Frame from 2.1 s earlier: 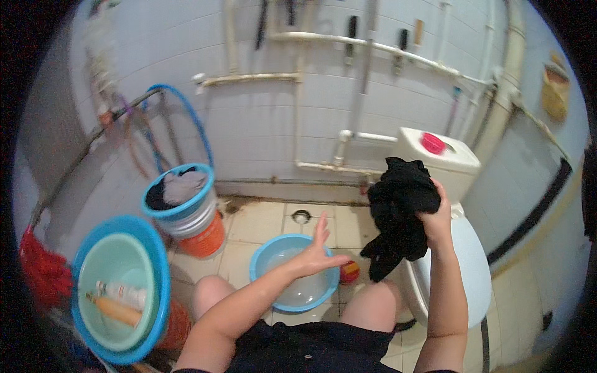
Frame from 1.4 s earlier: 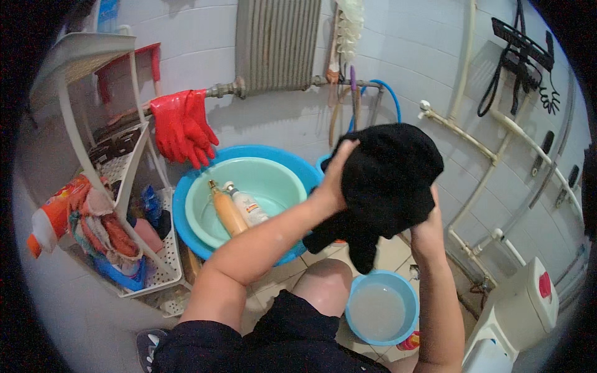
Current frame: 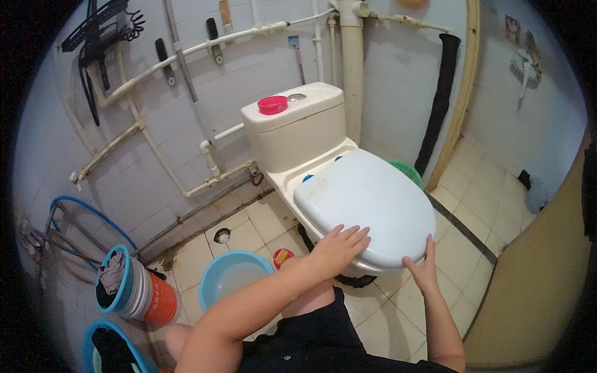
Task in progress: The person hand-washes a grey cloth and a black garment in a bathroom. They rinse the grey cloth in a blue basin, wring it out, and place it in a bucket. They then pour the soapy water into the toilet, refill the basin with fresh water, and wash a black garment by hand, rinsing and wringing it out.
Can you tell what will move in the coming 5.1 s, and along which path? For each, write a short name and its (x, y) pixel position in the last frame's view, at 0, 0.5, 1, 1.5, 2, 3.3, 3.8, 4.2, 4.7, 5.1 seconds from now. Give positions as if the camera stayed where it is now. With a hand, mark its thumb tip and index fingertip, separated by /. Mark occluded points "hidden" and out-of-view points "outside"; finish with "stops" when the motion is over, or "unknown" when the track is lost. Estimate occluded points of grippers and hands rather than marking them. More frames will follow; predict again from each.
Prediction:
white toilet lid: (366, 205) (366, 201) (362, 164) (365, 159) (372, 165) (370, 178) (364, 175) (367, 156) (330, 115) (315, 110)
white toilet seat: hidden hidden (372, 185) (377, 178) (381, 190) (388, 211) (369, 206) (376, 200) (362, 211) (364, 211)
left hand: (351, 253)/(367, 238) (370, 253)/(391, 233) (344, 195)/(363, 149) (350, 187)/(366, 140) (367, 205)/(372, 157) (374, 214)/(390, 180) (389, 208)/(419, 191) (370, 177)/(405, 165) (292, 109)/(310, 82) (278, 127)/(276, 97)
right hand: (406, 258)/(431, 237) (431, 238)/(433, 231) (413, 166)/(430, 144) (429, 147)/(442, 136) (431, 170)/(439, 154) (434, 189)/(444, 162) (431, 191)/(445, 157) (427, 209)/(442, 175) (408, 240)/(422, 221) (410, 240)/(421, 221)

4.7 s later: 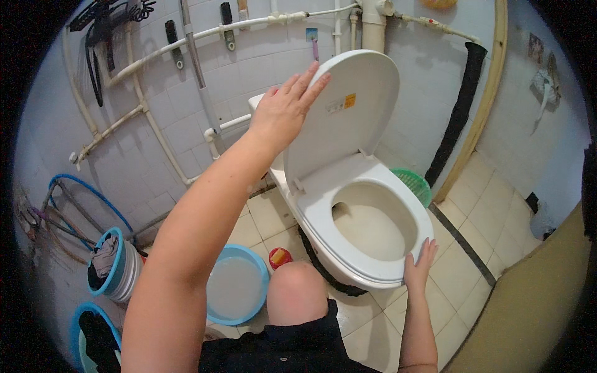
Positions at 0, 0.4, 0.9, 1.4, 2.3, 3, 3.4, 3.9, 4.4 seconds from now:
light blue basin marked M: (234, 284) (234, 284) (234, 284) (234, 284) (238, 290) (193, 263) (208, 271) (301, 263) (327, 247)
white toilet lid: (343, 114) (328, 107) (321, 107) stops
left hand: (302, 103)/(325, 75) (285, 122)/(286, 88) (281, 143)/(279, 112) (210, 220)/(203, 200) (209, 306)/(204, 307) (154, 270)/(154, 266) (143, 248)/(148, 240) (200, 209)/(205, 204) (236, 165)/(233, 169)
right hand: (411, 256)/(428, 238) (413, 256)/(427, 238) (411, 256)/(423, 237) (364, 240)/(373, 213) (271, 271)/(275, 270) (252, 236)/(255, 239) (318, 247)/(307, 241) (399, 259)/(383, 253) (396, 259)/(380, 252)

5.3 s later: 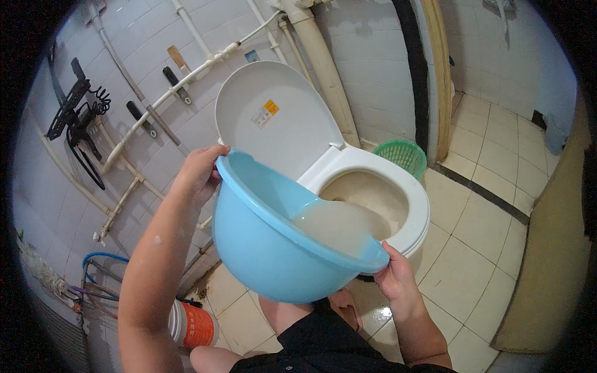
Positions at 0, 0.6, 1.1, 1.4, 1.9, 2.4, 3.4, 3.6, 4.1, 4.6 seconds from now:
light blue basin marked M: (294, 231) (314, 230) (295, 229) (321, 235) (402, 201) (408, 161) (354, 169) (294, 204) (197, 262) (178, 262)
left hand: (225, 149)/(227, 155) (248, 247)/(256, 249) (222, 229)/(228, 221) (241, 240)/(247, 243) (326, 239)/(333, 247) (398, 244)/(400, 245) (317, 242)/(328, 239) (252, 258)/(263, 251) (190, 299)/(192, 291) (158, 296)/(150, 289)
right hand: (386, 241)/(374, 238) (397, 163)/(384, 159) (404, 199)/(389, 186) (425, 167)/(412, 166) (445, 92)/(438, 81) (353, 72)/(347, 66) (331, 88)/(332, 50) (284, 163)/(297, 110) (222, 240)/(223, 203) (234, 247)/(237, 243)

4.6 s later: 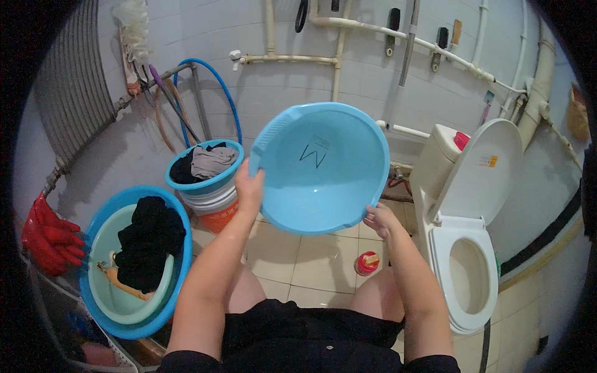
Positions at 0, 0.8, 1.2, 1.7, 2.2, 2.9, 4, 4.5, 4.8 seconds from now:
light blue basin marked M: (319, 169) (300, 203) (315, 215) (319, 214) (324, 201) (324, 201) (320, 208) (320, 193) (294, 165)
pink jar with orange soap: (368, 263) (368, 263) (368, 263) (364, 261) (365, 259) (370, 252) (361, 259) (376, 231) (367, 206)
left hand: (261, 173)/(258, 159) (265, 212)/(263, 203) (290, 233)/(285, 227) (285, 218)/(277, 215) (312, 76)/(310, 70) outside (301, 227)/(300, 231) (306, 223)/(309, 225) (285, 197)/(280, 195)
right hand: (366, 206)/(366, 203) (384, 243)/(385, 236) (368, 280)/(380, 256) (364, 276)/(368, 255) (364, 267)/(367, 255) (363, 264)/(367, 254) (360, 273)/(365, 254) (377, 242)/(386, 223) (369, 216)/(383, 193)

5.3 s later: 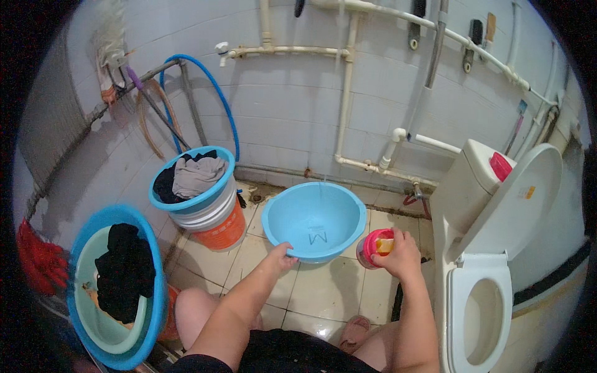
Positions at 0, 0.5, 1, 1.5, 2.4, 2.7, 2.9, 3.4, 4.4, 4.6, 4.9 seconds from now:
light blue basin marked M: (313, 222) (327, 226) (329, 229) (315, 232) (309, 233) stops
pink jar with orange soap: (378, 248) (393, 248) (394, 248) (386, 248) (349, 246) (322, 245) (278, 249) (110, 345) (98, 359) (93, 358) hidden
left hand: (292, 246)/(292, 248) (284, 228)/(287, 206) (286, 233)/(284, 216) (296, 255)/(292, 254) (358, 272)/(342, 230) (338, 265)/(314, 228) (295, 272)/(262, 229) (127, 362)/(89, 327) outside/(81, 344) outside/(74, 343) unknown
right hand: (376, 259)/(394, 231) (391, 257)/(411, 231) (391, 258)/(411, 233) (383, 258)/(402, 233) (346, 262)/(361, 223) (321, 261)/(335, 211) (288, 277)/(298, 210) (145, 363)/(103, 315) outside/(86, 332) outside/(81, 327) unknown

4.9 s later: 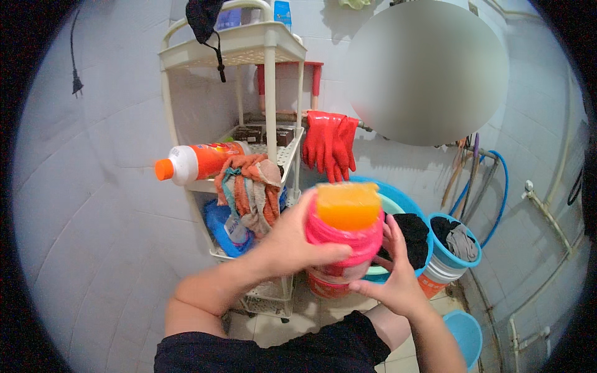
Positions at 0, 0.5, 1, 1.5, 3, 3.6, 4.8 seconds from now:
black garment: (411, 238) (411, 238) (411, 238) (411, 238) (411, 238) (411, 238) (444, 196)
pink jar with orange soap: (342, 238) (226, 124) (269, 124) (274, 132) hidden hidden (297, 131)
left hand: (346, 251)/(331, 192) (231, 103)/(224, 97) (278, 109)/(269, 114) (276, 139)/(270, 125) (421, 359)/(428, 355) (424, 356)/(425, 354) (454, 140)/(457, 125)
right hand: (351, 285)/(390, 218) (361, 277)/(379, 226) (378, 286)/(394, 241) (374, 290)/(389, 248) (448, 371)/(463, 364) (446, 372)/(460, 366) (435, 360)/(446, 351)

